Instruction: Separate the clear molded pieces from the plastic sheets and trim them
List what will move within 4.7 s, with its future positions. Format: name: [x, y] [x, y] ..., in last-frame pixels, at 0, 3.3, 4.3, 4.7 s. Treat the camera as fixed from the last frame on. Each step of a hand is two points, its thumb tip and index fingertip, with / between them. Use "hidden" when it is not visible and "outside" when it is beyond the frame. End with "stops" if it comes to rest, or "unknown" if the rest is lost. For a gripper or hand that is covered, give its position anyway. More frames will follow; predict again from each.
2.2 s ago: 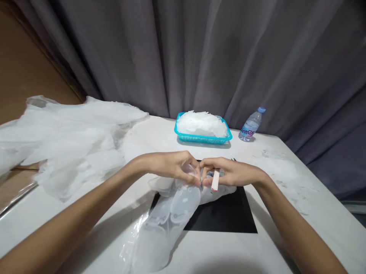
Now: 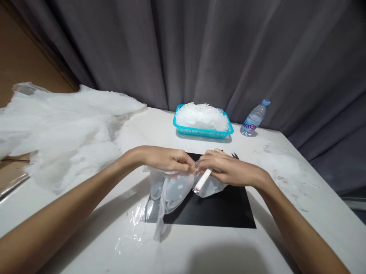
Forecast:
white flat trimming tool: [202, 180] [175, 206] [199, 174] [270, 146]
clear molded plastic sheet: [183, 186] [193, 196] [203, 202] [202, 196]
left hand: [195, 174]/[188, 185] [157, 141]/[156, 139] [171, 207]/[177, 204] unknown
right hand: [206, 170]/[200, 179] [164, 189]/[161, 196] [199, 177]/[200, 176] [262, 145]/[274, 151]

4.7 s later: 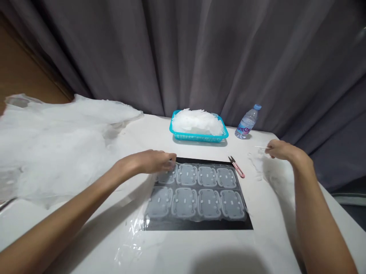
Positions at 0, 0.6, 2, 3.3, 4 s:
white flat trimming tool: [264, 148] [216, 173] [242, 175] [230, 191] [227, 192]
clear molded plastic sheet: [201, 200] [200, 193] [197, 201] stops
right hand: [256, 147]/[268, 152] [219, 180]/[223, 176] [230, 174]/[231, 188] [213, 185]/[211, 187] [213, 186]/[207, 185]

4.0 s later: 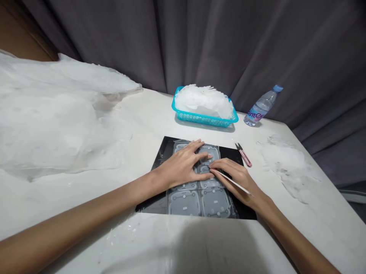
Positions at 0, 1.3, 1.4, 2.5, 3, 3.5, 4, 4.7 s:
white flat trimming tool: [232, 181] [232, 181] [238, 172] [232, 174] [233, 171] [238, 171] [231, 173] [236, 172]
left hand: [211, 177]/[210, 157] [214, 176]/[209, 150] [214, 176]/[207, 142] [214, 150]/[204, 149] [218, 157]/[207, 152] [217, 156]/[211, 154] [219, 159]/[214, 156] [220, 157]/[214, 153]
right hand: [215, 173]/[209, 172] [214, 170]/[205, 161] [221, 157]/[211, 155] [222, 159]/[215, 152] [218, 162]/[215, 162] [219, 162]/[216, 163] [219, 162]/[219, 165] [221, 158]/[219, 160]

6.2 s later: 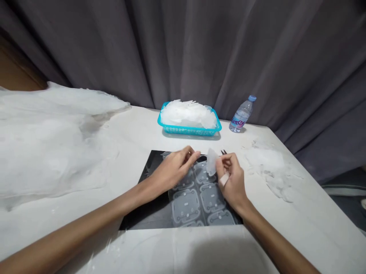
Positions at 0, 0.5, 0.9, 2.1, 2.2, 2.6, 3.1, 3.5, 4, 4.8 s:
white flat trimming tool: [224, 179] [220, 175] [216, 176] [273, 152] [283, 151] [255, 161] [211, 178] [207, 184] [207, 186] [202, 187]
clear molded plastic sheet: [198, 192] [199, 195] [201, 199] [203, 193] [204, 193] [203, 194] [201, 198] [203, 200] stops
clear molded plastic piece: [212, 162] [196, 176] hidden hidden hidden hidden hidden hidden hidden hidden
clear molded plastic piece: hidden hidden hidden [189, 159] [189, 159] [189, 159] [184, 165] stops
left hand: [199, 153]/[195, 161] [206, 169]/[203, 171] [205, 178]/[204, 183] [196, 174]/[193, 162] [192, 175]/[190, 162] [190, 183]/[190, 163] [186, 183]/[186, 171] [187, 186]/[185, 168] [187, 186]/[183, 168] [186, 180]/[176, 166]
right hand: [216, 162]/[217, 165] [208, 164]/[206, 168] [209, 164]/[209, 167] [263, 148]/[263, 152] [273, 150]/[274, 154] [272, 141]/[261, 146] [188, 177]/[189, 177] [187, 180]/[186, 182] [191, 179]/[187, 182] [187, 179]/[180, 174]

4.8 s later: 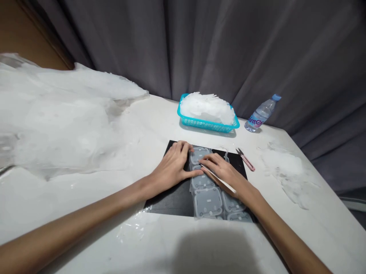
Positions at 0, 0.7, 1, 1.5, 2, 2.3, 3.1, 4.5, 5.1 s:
white flat trimming tool: [218, 179] [243, 163] [232, 191] [230, 178] [225, 173] [229, 174] [228, 179] [255, 177] [247, 189]
clear molded plastic sheet: [220, 192] [214, 189] [216, 192] [216, 192] [219, 193] [218, 193] [221, 192] [208, 187] [209, 190]
clear molded plastic piece: [200, 155] [211, 145] [198, 155] [199, 155] [201, 154] [202, 156] [200, 156] [201, 147] [201, 147]
left hand: [203, 171]/[193, 156] [201, 158]/[190, 163] [203, 153]/[202, 166] [204, 159]/[205, 159] [207, 160]/[205, 149] [206, 160]/[205, 150] [210, 166]/[209, 164] [204, 181]/[214, 165] [218, 188]/[219, 168]
right hand: [204, 169]/[196, 164] [226, 147]/[221, 147] [207, 177]/[198, 168] [222, 157]/[214, 148] [212, 161]/[209, 162] [214, 162]/[211, 164] [213, 164]/[213, 167] [229, 173]/[228, 174] [224, 180]/[222, 181]

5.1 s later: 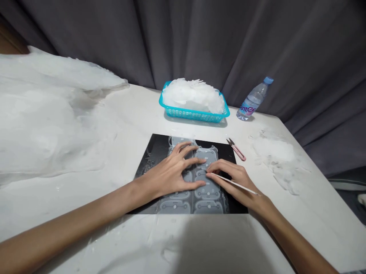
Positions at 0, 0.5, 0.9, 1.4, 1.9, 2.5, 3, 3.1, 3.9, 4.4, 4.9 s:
white flat trimming tool: [234, 183] [235, 189] [232, 190] [231, 176] [249, 178] [233, 179] [228, 179] [230, 178] [229, 177] [236, 164] [212, 160]
clear molded plastic sheet: [193, 186] [193, 186] [193, 186] [193, 187] [196, 187] [195, 187] [195, 187] [195, 188] [195, 187] [196, 187] [194, 177]
clear molded plastic piece: [206, 159] [206, 159] [206, 159] [205, 156] [207, 153] [202, 159] [202, 161] [202, 161] [201, 161] [202, 171] [215, 184]
left hand: [205, 184]/[206, 162] [207, 189]/[205, 164] [206, 188]/[203, 163] [205, 179]/[202, 145] [204, 153]/[198, 152] [207, 158]/[200, 160] [207, 160]/[195, 160] [207, 160]/[194, 160] [211, 162]/[196, 158] [211, 164]/[204, 165] [205, 189]/[210, 195]
right hand: [210, 175]/[208, 177] [213, 177]/[210, 180] [211, 177]/[207, 178] [214, 157]/[209, 159] [219, 157]/[212, 155] [231, 152]/[218, 151] [213, 165]/[213, 168] [214, 166]/[212, 167] [212, 165]/[210, 168] [219, 155]/[213, 151] [210, 151]/[211, 157]

